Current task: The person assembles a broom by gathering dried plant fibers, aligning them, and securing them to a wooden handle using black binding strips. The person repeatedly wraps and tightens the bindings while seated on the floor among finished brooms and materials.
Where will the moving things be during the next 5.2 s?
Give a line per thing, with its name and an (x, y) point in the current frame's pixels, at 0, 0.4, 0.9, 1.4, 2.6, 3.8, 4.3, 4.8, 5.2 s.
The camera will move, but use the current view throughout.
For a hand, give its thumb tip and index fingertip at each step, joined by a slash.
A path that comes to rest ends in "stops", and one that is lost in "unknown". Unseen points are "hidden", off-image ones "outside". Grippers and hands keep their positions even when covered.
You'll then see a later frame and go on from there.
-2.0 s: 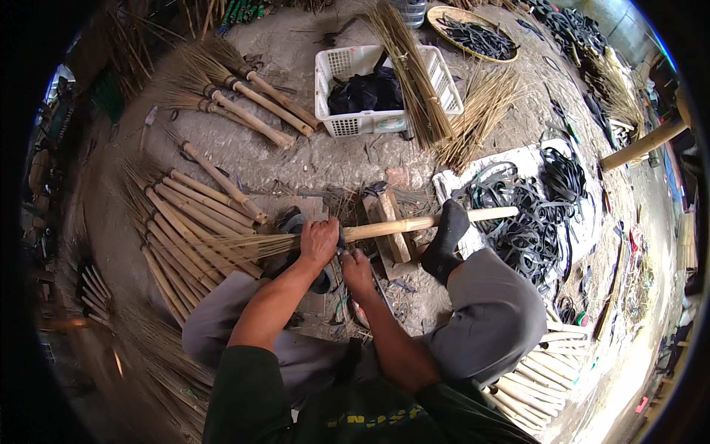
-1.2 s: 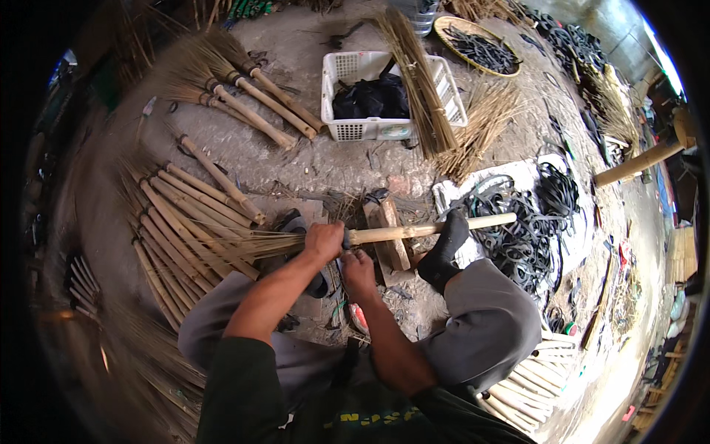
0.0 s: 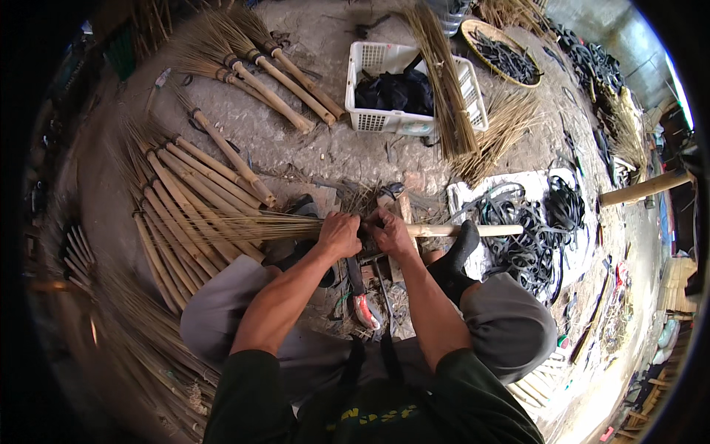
black rubber binding strip: (364, 230) (358, 226) (354, 223) (348, 221) (351, 224) (358, 225) (357, 225) (360, 225) (362, 226)
small round can: hidden hidden hidden (503, 329) (501, 333) (511, 333) (517, 336) hidden hidden
green plastic lid: hidden hidden hidden hidden (502, 334) (366, 72) stops
left hand: (353, 238)/(353, 224) (351, 235)/(354, 219) (358, 227)/(353, 212) (346, 228)/(340, 216) (349, 228)/(344, 220) (357, 232)/(351, 221) (355, 231)/(350, 220) (360, 229)/(355, 217) (362, 229)/(358, 222)
right hand: (367, 225)/(369, 221) (364, 229)/(368, 220) (494, 141)/(492, 119) (516, 317)/(515, 319) (512, 332)/(520, 329) (499, 337)/(499, 338) (498, 330)/(500, 332) (557, 330)/(558, 327) (529, 331)/(530, 328)

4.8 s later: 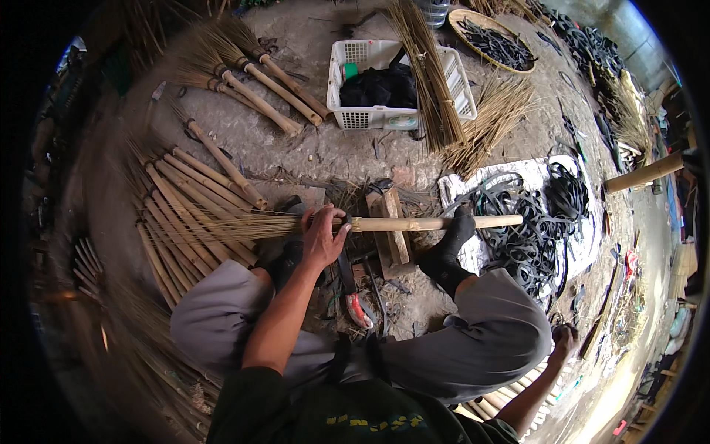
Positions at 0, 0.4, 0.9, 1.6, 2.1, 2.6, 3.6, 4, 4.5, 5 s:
small metal hammer: (375, 286) (375, 286) (375, 286) (375, 286) (375, 286) (369, 268) (381, 247) (367, 247) (373, 250) (374, 248)
left hand: (346, 227)/(340, 216) (348, 228)/(343, 221) (347, 228)/(343, 219) (347, 229)/(343, 216) (344, 233)/(346, 222) (348, 229)/(349, 224) (349, 228)/(349, 222) (348, 229)/(348, 222) (337, 234)/(337, 230) (337, 233)/(337, 231)
right hand: (562, 326)/(563, 322) (532, 327)/(534, 324) (577, 284)/(582, 275) (362, 232)/(369, 220) (360, 233)/(367, 220) (363, 266)/(371, 262) (373, 257)/(375, 261) (369, 256)/(373, 259) (370, 262)/(371, 271) (370, 255)/(370, 263)

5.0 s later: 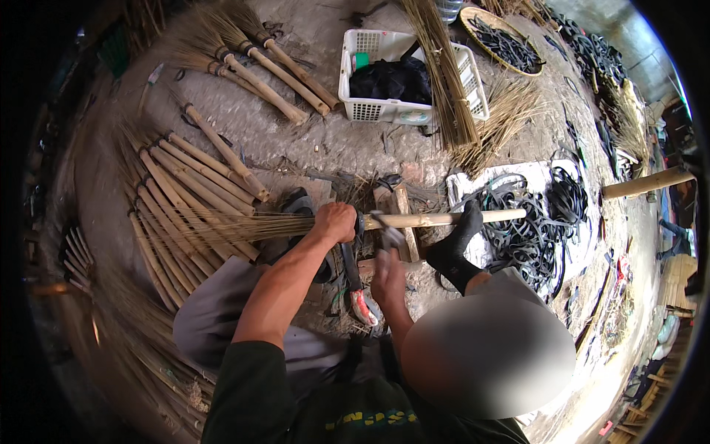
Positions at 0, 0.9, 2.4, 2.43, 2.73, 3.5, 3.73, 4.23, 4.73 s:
small metal hammer: (387, 246) (381, 265) (386, 314) stops
thick bundle of dried fibers: (448, 75) (448, 75) (435, 70) (435, 70) (440, 68) (443, 45) (460, 82) (498, 141) (441, 158)
thin bundle of dried fibers: (437, 83) (437, 83) (398, 73) (394, 73) stops
left hand: (344, 228)/(343, 226) (345, 237)/(342, 231) (400, 131)/(398, 141) (397, 130)/(394, 141) (394, 121)/(392, 134) (446, 150)/(435, 152) (413, 216)/(411, 185) (414, 269)/(407, 244) (415, 257)/(418, 251)
right hand: (382, 253)/(381, 261) (371, 272)/(373, 270) (426, 159)/(431, 159) (426, 161)/(436, 161) (425, 165)/(434, 164) (398, 206)/(399, 193) (401, 223)/(400, 204) (416, 212)/(421, 211) (419, 231)/(423, 226)

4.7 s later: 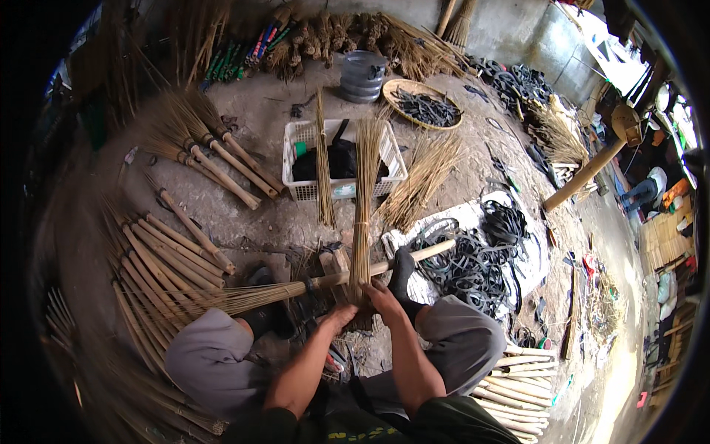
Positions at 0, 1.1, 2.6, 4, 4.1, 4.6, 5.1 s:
thick bundle of dried fibers: (363, 216) (324, 204) (211, 128) (208, 153) (210, 150) (212, 126) (214, 135)
left hand: (363, 304)/(366, 300) (338, 241)/(339, 247) (236, 173)/(232, 178) (201, 26)/(208, 61) (201, 18)/(211, 53) outside/(217, 4) outside
right hand: (359, 280)/(366, 278) (332, 319)/(327, 307) (236, 250)/(239, 240) (220, 246)/(245, 176) (217, 241)/(248, 170) (216, 231)/(256, 151) (217, 216)/(257, 133)

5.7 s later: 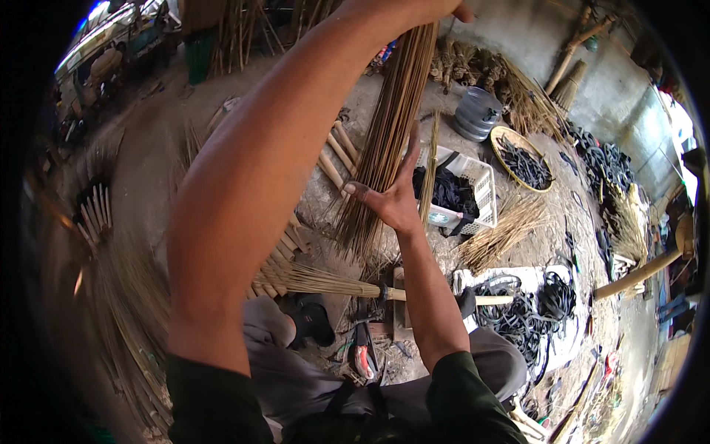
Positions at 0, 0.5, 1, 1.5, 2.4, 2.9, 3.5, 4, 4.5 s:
thick bundle of dried fibers: (390, 122) (408, 125) (426, 113) (326, 108) (276, 154) (155, 149) (169, 231) (192, 226) (200, 239)
small handful of short fibers: hidden hidden hidden hidden (389, 204) (462, 218) (292, 270) (406, 195) (371, 165)
left hand: outside outside (366, 203)/(341, 152) (339, 32)/(329, 51) (140, 40)/(144, 54) (75, 130)/(84, 138) (61, 212)/(76, 229) (76, 202)/(94, 216) (95, 201)/(109, 216)
right hand: (347, 183)/(422, 122) (361, 145)/(406, 111) (398, 104)/(397, 125) (368, 231)/(428, 154) (399, 217)/(404, 211) (443, 243)/(438, 257) (340, 268)/(333, 255) (375, 231)/(375, 239) (355, 214)/(361, 214)

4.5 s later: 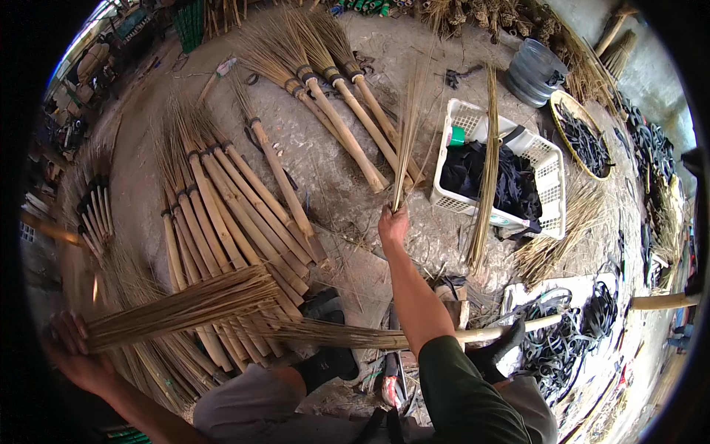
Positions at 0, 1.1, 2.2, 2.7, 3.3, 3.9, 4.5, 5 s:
thick bundle of dried fibers: (172, 311) (154, 322) (218, 262) (367, 234) (354, 162) (438, 221) (452, 267) (442, 287)
small handful of short fibers: (407, 139) (302, 232) (579, 233) hidden hidden hidden hidden hidden
right hand: (386, 208)/(394, 206) (351, 282)/(359, 266) (562, 238)/(568, 245) (312, 284)/(323, 217) (355, 294)/(366, 247) (393, 342)/(395, 329) (422, 357)/(420, 349) (421, 360)/(417, 356)

